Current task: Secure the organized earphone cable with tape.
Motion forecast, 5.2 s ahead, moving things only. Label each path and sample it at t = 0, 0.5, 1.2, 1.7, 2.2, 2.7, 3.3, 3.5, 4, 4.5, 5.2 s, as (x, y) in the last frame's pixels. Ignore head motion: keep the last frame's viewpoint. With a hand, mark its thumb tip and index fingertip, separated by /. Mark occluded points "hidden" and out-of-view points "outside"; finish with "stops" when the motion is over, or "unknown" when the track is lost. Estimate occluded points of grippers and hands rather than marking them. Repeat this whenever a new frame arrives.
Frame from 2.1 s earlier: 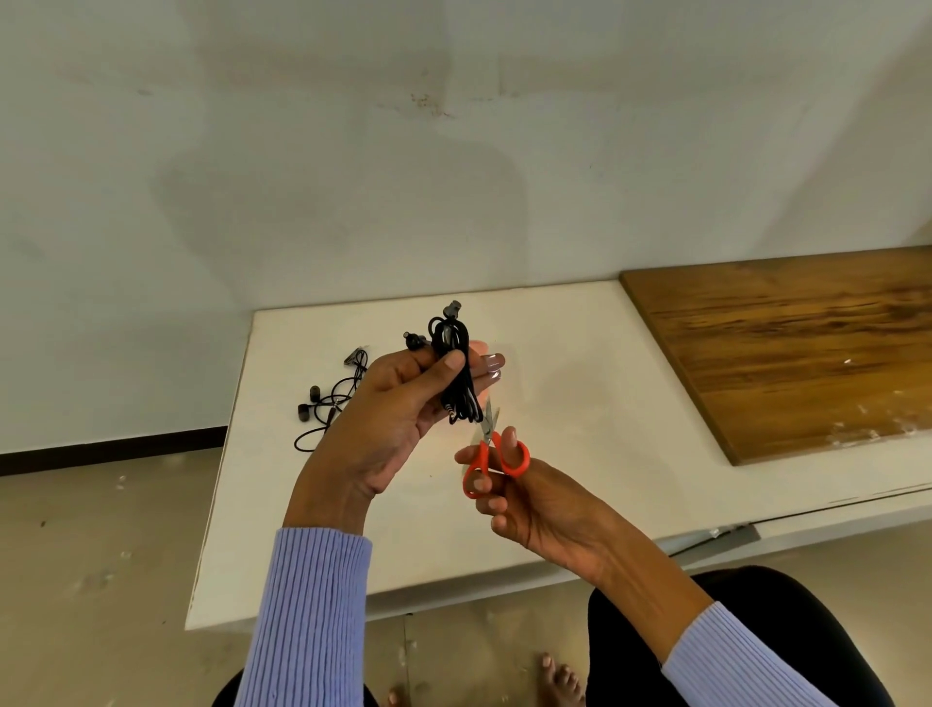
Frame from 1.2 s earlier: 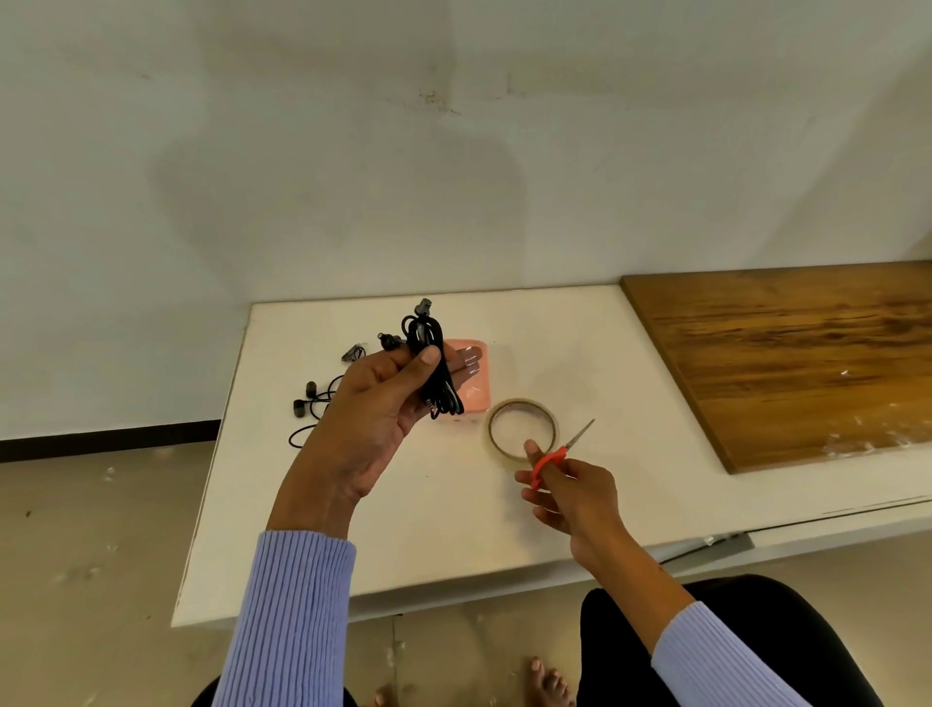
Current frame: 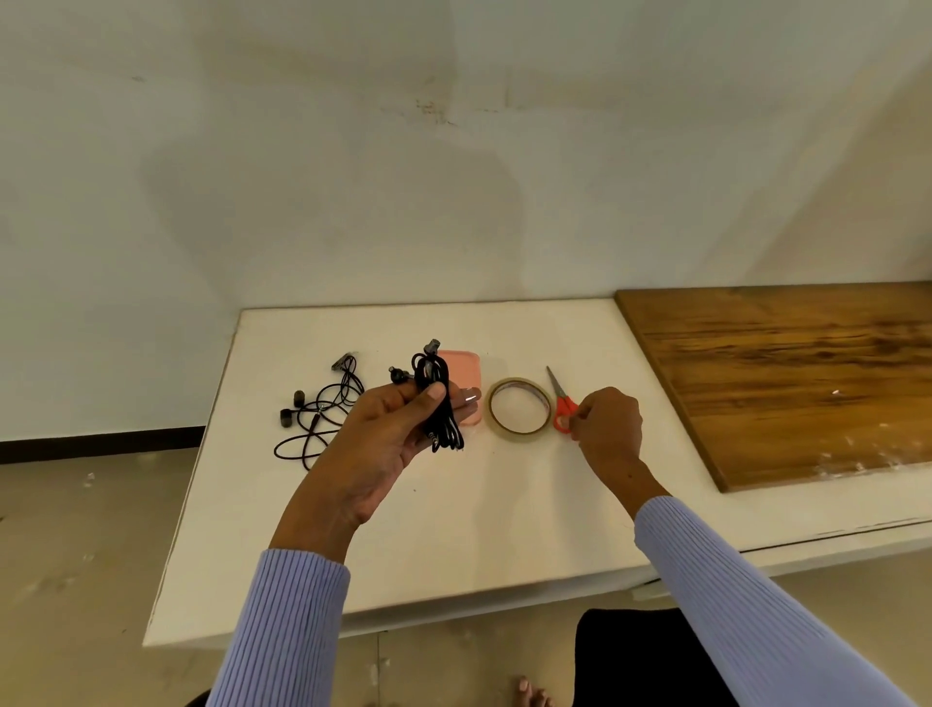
black wired earphones: (437, 398) (421, 391) (431, 411) (419, 442) (433, 448) (451, 453) (441, 444) (439, 438) (447, 432) (443, 415) (447, 428)
strip of clear tape: (472, 399) (463, 394) (459, 422) (438, 433) (437, 447) (457, 445) (447, 437) (445, 431) (450, 419) (450, 408) (453, 420)
left hand: (439, 389)/(466, 390) (427, 383)/(448, 386) (433, 400)/(453, 402) (425, 432)/(433, 436) (432, 446)/(447, 455) (452, 441)/(475, 456) (434, 426)/(464, 443) (434, 423)/(462, 435) (449, 413)/(467, 423) (440, 402)/(458, 422) (448, 423)/(452, 436)
right hand: (572, 417)/(576, 423) (480, 403)/(458, 396) (467, 422)/(465, 420) (445, 436)/(440, 432) (433, 446)/(434, 447) (452, 447)/(454, 451) (455, 443)/(454, 443) (454, 445)/(451, 449) (457, 430)/(443, 430) (464, 422)/(443, 416) (458, 431)/(450, 426)

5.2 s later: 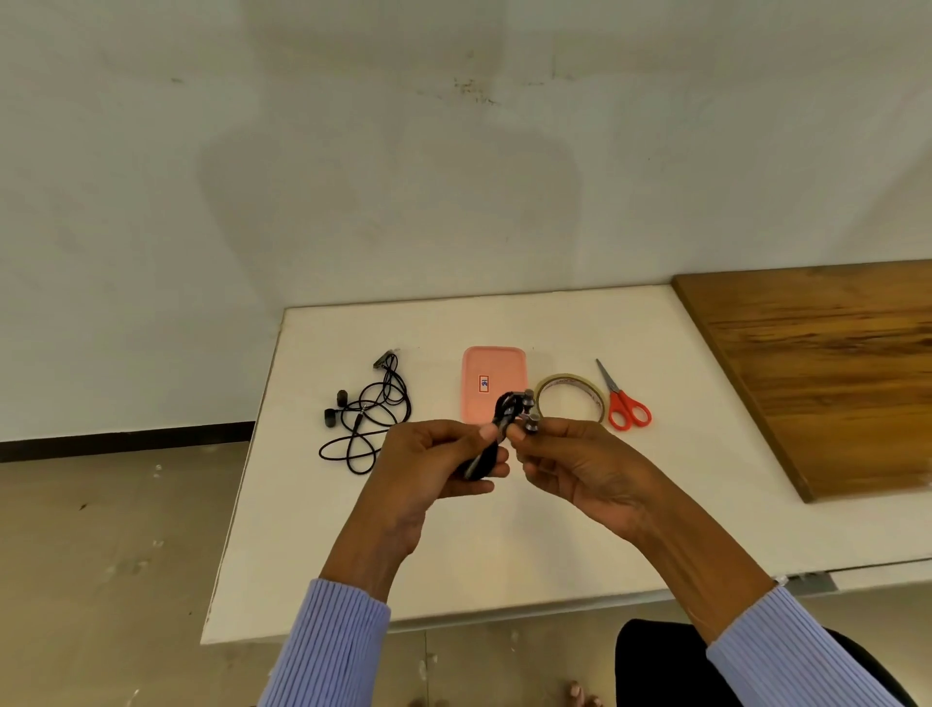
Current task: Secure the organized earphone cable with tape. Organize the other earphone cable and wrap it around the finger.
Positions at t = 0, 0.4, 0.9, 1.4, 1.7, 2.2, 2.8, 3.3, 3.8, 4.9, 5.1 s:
black wired earphones: (495, 433) (504, 413) (495, 419) (502, 421) (505, 430) (501, 433) (500, 426) (507, 421) (507, 422) (324, 503) (300, 529)
left hand: (496, 428)/(500, 442) (495, 408)/(513, 423) (495, 406)/(508, 432) (496, 405)/(514, 434) (505, 409)/(524, 450) (497, 412)/(522, 449) (502, 416)/(516, 446) (504, 413)/(527, 445) (501, 417)/(513, 436) (301, 400)/(321, 407) (273, 403)/(292, 408)
right hand: (507, 437)/(497, 431) (515, 422)/(500, 416) (511, 431)/(500, 427) (512, 429)/(499, 424) (515, 428)/(500, 437) (506, 429)/(490, 432) (513, 425)/(500, 426) (514, 416)/(493, 417) (519, 427)/(506, 424) (338, 504)/(351, 488) (326, 529)/(337, 508)

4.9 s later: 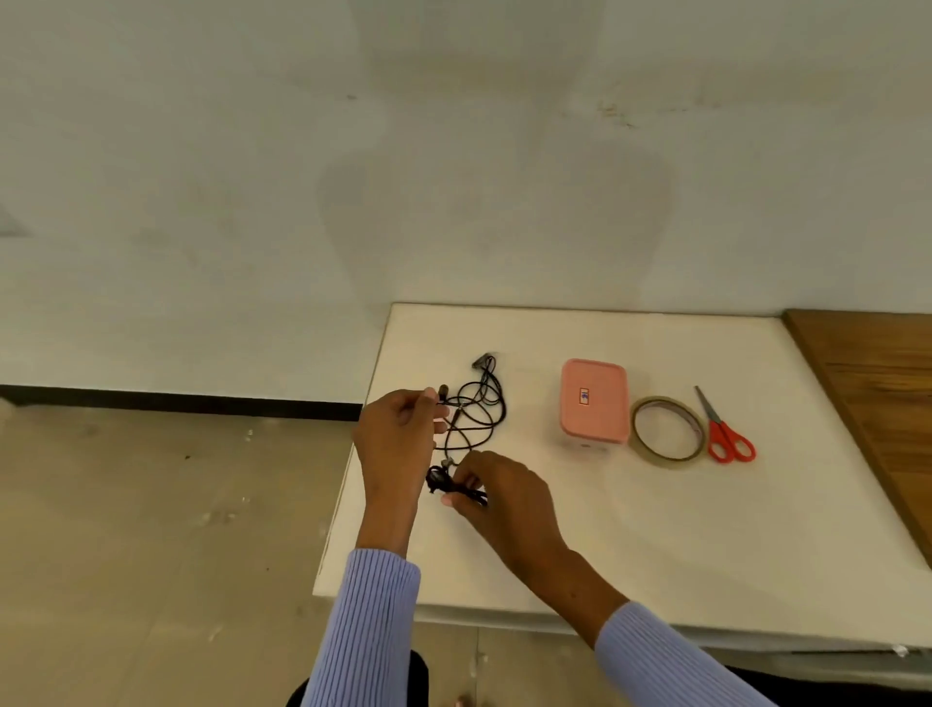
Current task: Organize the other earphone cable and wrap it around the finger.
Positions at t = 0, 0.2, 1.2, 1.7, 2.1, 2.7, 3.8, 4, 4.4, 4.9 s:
black wired earphones: (456, 485) (429, 506) stops
black wired earphones: (473, 407) (473, 407) (481, 414) (626, 474) (632, 485) (613, 488) (606, 499) (610, 507) (612, 502) (619, 503)
left hand: (427, 389)/(444, 398) (403, 388)/(416, 396) (420, 391)/(433, 401) (506, 427)/(511, 434) (606, 480)/(593, 475) (567, 463)/(550, 461) (546, 417)/(549, 413) (570, 433)/(567, 420) (546, 411)/(545, 403) (534, 420)/(545, 406)
right hand: (443, 490)/(455, 477) (429, 511)/(439, 493) (485, 402)/(480, 401) (609, 459)/(609, 447) (615, 468)/(616, 447) (648, 506)/(658, 456) (625, 450)/(615, 437) (599, 468)/(594, 412) (608, 431)/(601, 420) (621, 420)/(615, 417)

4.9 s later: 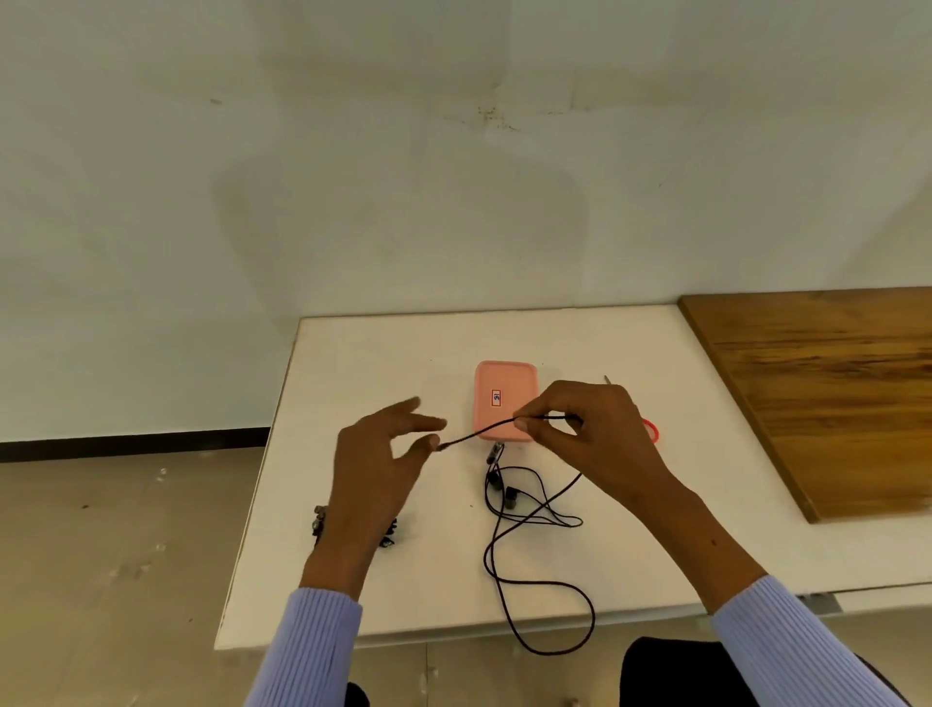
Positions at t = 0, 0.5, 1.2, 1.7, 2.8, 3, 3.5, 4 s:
black wired earphones: (526, 503) (527, 503) (551, 500) (535, 482) (524, 479) (525, 478) (516, 472) (513, 484)
left hand: (437, 430)/(447, 414) (477, 428)/(481, 420) (511, 433)/(507, 401) (430, 414)/(439, 412) (431, 418)/(444, 395) (486, 431)/(495, 393) (449, 412)/(453, 413) (523, 447)/(528, 429)
right hand: (522, 420)/(516, 417) (505, 435)/(499, 423) (522, 427)/(517, 423) (558, 416)/(549, 409) (564, 430)/(564, 429) (545, 436)/(544, 436) (564, 430)/(563, 427) (526, 442)/(522, 442)

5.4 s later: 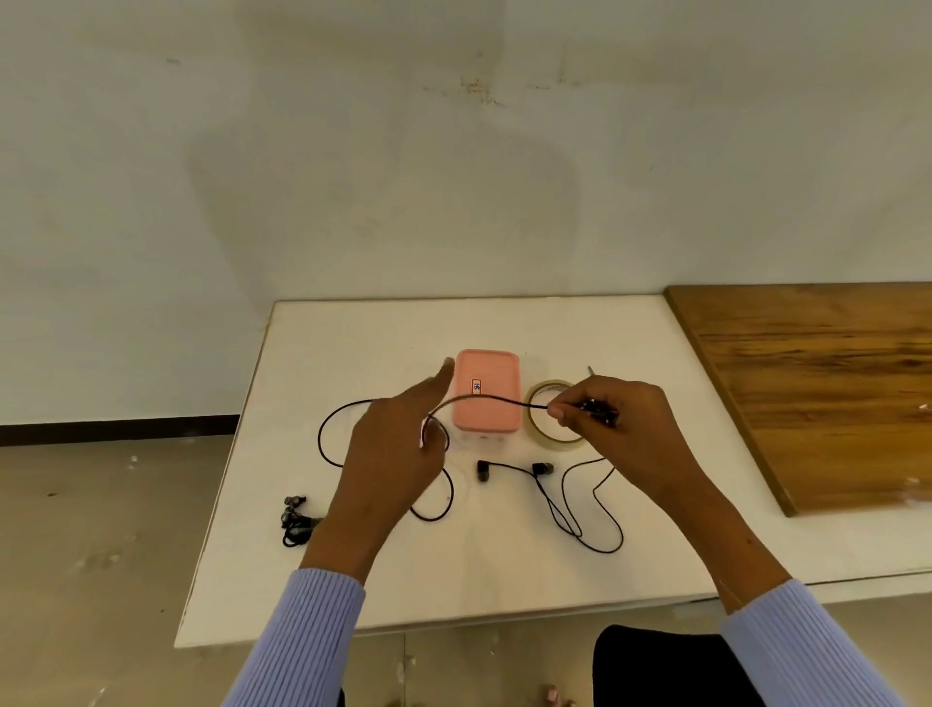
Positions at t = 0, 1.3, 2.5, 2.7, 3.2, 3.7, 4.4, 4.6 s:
black wired earphones: (510, 445) (496, 445) (476, 456) (478, 457) (479, 457) (478, 461) (473, 444) (471, 439)
left hand: (436, 422)/(457, 367) (482, 387)/(486, 393) (467, 381)/(473, 384) (467, 380)/(472, 384) (452, 383)/(474, 388) (480, 405)/(476, 412) (446, 390)/(441, 398) (426, 382)/(424, 396)
right hand: (553, 411)/(552, 410) (523, 428)/(526, 416) (498, 420)/(514, 402) (480, 424)/(498, 413) (491, 421)/(499, 416) (493, 430)/(501, 414) (521, 411)/(501, 421) (550, 425)/(537, 427)

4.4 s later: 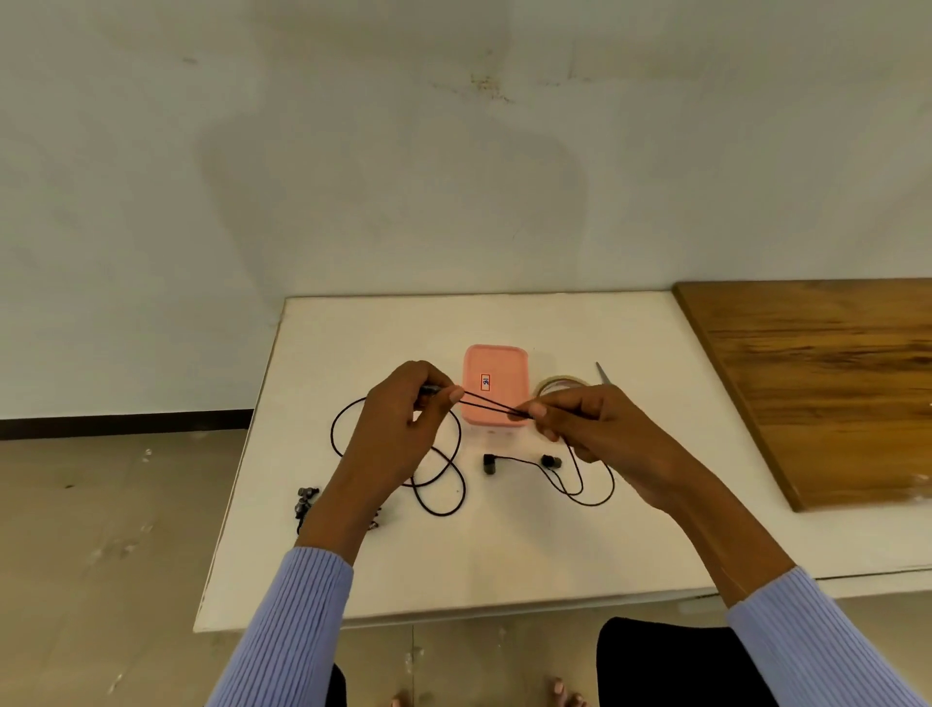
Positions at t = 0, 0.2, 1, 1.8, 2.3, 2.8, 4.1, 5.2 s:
black wired earphones: (484, 436) (481, 431) (488, 432) (503, 423) (489, 419) (480, 427) (438, 448) (431, 446)
left hand: (457, 383)/(452, 391) (438, 375)/(436, 389) (525, 393)/(531, 403) (481, 393)/(500, 369) (482, 391)/(489, 396) (466, 401)/(475, 398) (433, 433)/(452, 420) (419, 392)/(421, 352)
right hand: (531, 404)/(511, 414) (560, 418)/(546, 420) (536, 407)/(532, 419) (569, 400)/(562, 414) (551, 409)/(545, 422) (557, 424)/(553, 437) (461, 470)/(446, 465) (420, 454)/(404, 429)

